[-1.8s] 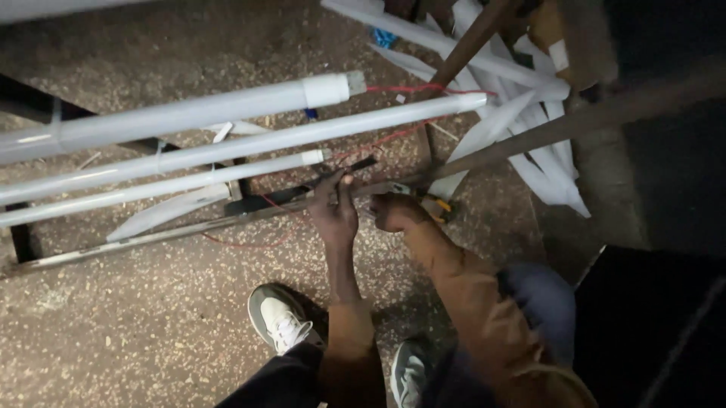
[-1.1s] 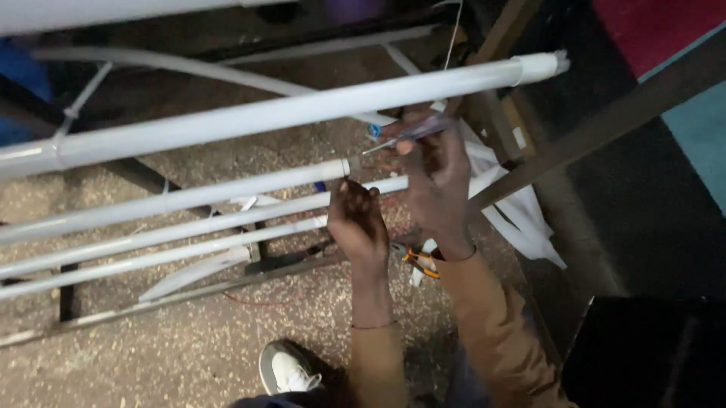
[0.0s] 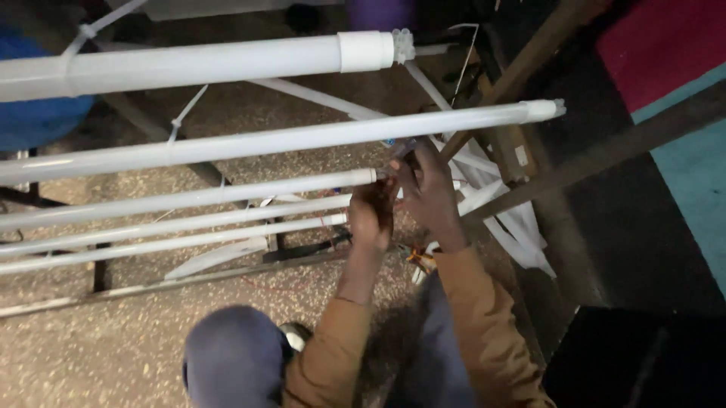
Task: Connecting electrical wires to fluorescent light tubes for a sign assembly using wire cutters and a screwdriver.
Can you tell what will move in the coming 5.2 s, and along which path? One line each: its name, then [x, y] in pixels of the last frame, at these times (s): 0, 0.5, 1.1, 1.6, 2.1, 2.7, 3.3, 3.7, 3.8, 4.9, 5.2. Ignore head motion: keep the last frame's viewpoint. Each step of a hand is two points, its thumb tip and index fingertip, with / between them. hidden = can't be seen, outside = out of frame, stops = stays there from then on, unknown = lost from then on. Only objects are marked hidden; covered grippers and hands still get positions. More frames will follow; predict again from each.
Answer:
clear-handled tester screwdriver: [399, 154] [404, 153] [398, 151] [405, 148] [403, 149] [398, 147] [394, 141] stops
loose red electrical wire: [391, 210] [397, 202] [409, 212] [409, 209] [410, 212] [408, 213] [407, 208] [405, 206] [404, 208] [408, 207] [400, 202]
left hand: [378, 179]/[389, 170] [376, 184]/[379, 184] [381, 180]/[387, 177] [385, 181]/[388, 181] [386, 185]/[386, 182] [379, 185]/[387, 179] [380, 179]/[383, 175] [381, 175]/[383, 174] [381, 175]/[381, 175] stops
right hand: [393, 162]/[396, 161] [388, 163]/[393, 142] [395, 150]/[401, 125] [400, 153]/[409, 121] [411, 152]/[415, 123] [404, 145]/[400, 120] [405, 126]/[397, 103] [392, 137]/[395, 109] [403, 138]/[401, 113] [405, 125]/[402, 103] [389, 137]/[387, 128]

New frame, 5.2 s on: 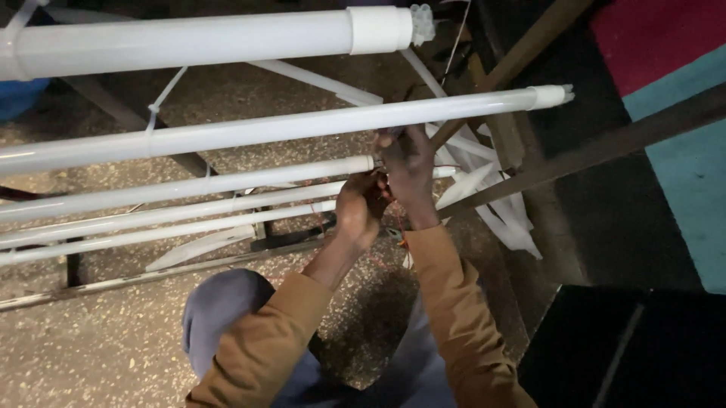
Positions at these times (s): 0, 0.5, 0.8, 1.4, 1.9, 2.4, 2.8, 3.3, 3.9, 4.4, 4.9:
clear-handled tester screwdriver: [386, 141] [383, 140] [383, 139] [380, 137] [399, 143] [440, 208] [438, 200] [444, 210] [444, 168] [441, 159] [435, 151]
loose red electrical wire: [395, 204] [396, 207] [396, 208] [395, 210] [392, 203] [411, 200] [411, 192] [397, 192] [392, 168] stops
left hand: [371, 173]/[370, 177] [370, 174]/[375, 169] [370, 175]/[372, 169] [373, 183]/[380, 171] [384, 190]/[397, 183] [408, 182]/[415, 165] [415, 189]/[405, 178] [381, 172]/[396, 187] [371, 176]/[379, 180] [369, 175]/[379, 173] [384, 168]/[377, 176]
right hand: [385, 138]/[383, 127] [387, 142]/[383, 127] [399, 136]/[407, 105] [400, 113]/[373, 111] [422, 141]/[417, 144] [420, 202]/[424, 178] [416, 193]/[410, 183] [407, 203]/[406, 194] [412, 167]/[411, 161] [408, 157]/[405, 156] [399, 156]/[401, 154]

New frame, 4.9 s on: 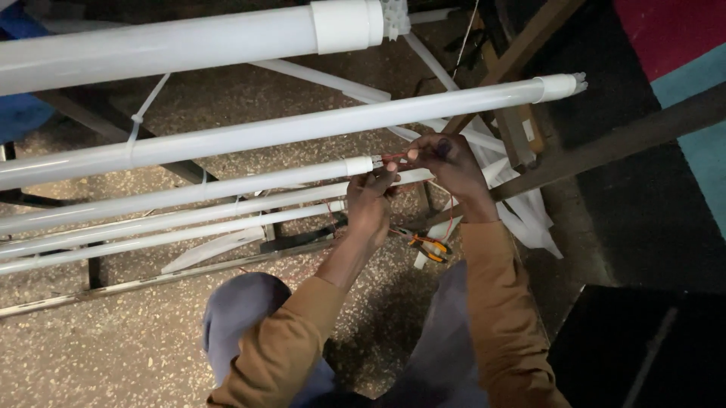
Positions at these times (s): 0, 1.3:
clear-handled tester screwdriver: [442, 147] [426, 155]
left hand: [390, 167]/[383, 175] [406, 167]/[409, 172]
right hand: [406, 154]/[407, 151] [444, 146]/[438, 136]

